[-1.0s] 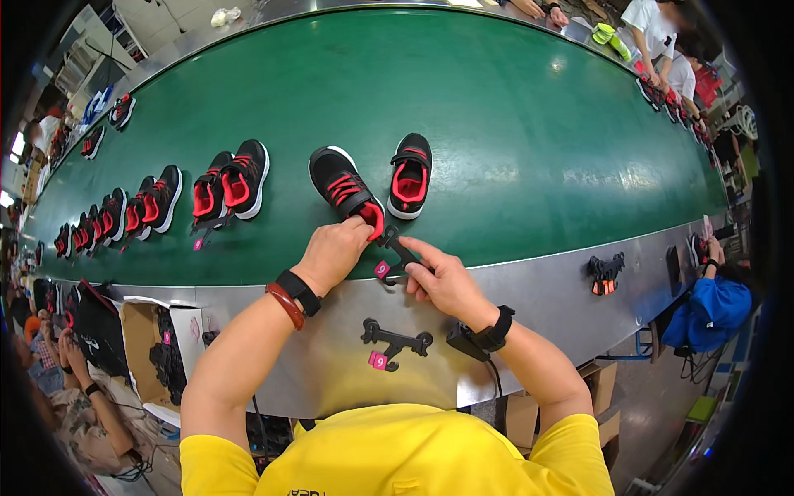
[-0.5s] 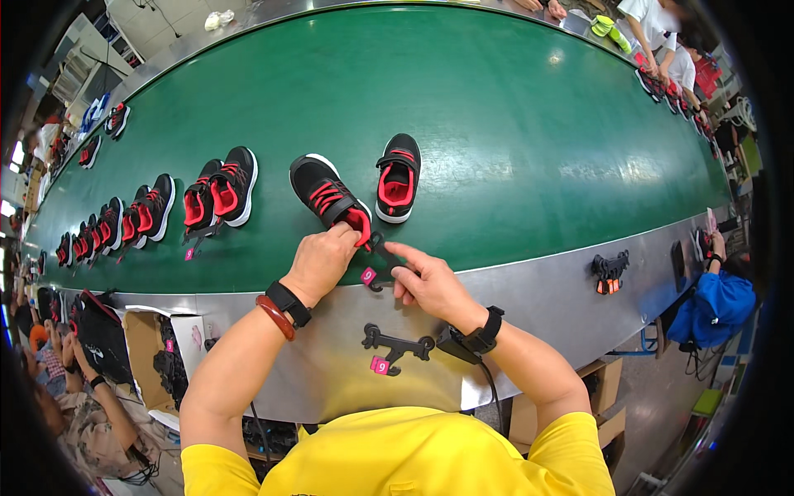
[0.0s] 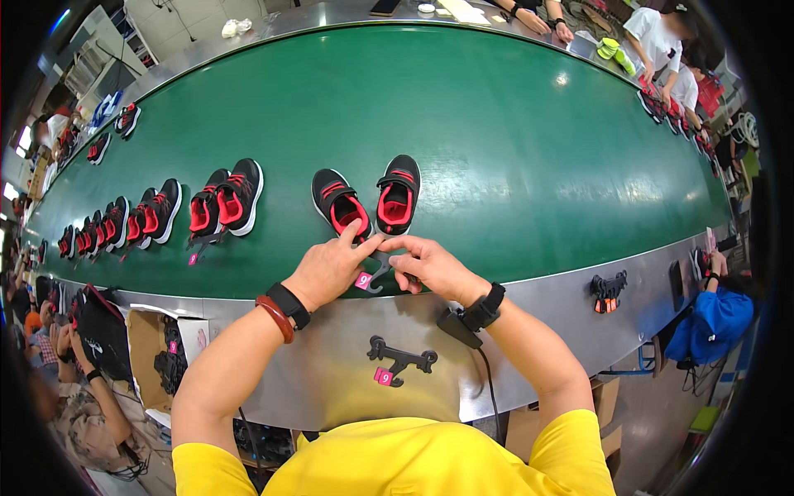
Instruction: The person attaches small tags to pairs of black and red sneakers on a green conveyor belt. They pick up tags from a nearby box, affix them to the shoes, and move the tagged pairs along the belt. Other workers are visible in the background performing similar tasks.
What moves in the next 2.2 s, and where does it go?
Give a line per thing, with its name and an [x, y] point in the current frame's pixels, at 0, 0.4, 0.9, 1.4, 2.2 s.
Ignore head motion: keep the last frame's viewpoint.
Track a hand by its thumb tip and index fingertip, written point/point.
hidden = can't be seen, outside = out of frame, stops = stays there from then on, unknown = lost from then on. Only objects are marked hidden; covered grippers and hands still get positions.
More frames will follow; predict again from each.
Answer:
black and red sneaker: [340, 205] [334, 208] [335, 209] [348, 213] [333, 225]
black and red sneaker: [397, 195] [393, 198] [401, 192] [385, 194] [403, 219]
black plastic shoe hanger with pink tag: [378, 267] [356, 252] [367, 249] [383, 263] [375, 283]
left hand: [356, 263]/[376, 237] [338, 262]/[360, 236] [340, 256]/[354, 246] [352, 284]/[366, 257] [359, 293]/[361, 267]
right hand: [392, 258]/[380, 255] [396, 243]/[390, 226] [394, 242]/[396, 237] [401, 243]/[397, 234] [406, 279]/[394, 245]

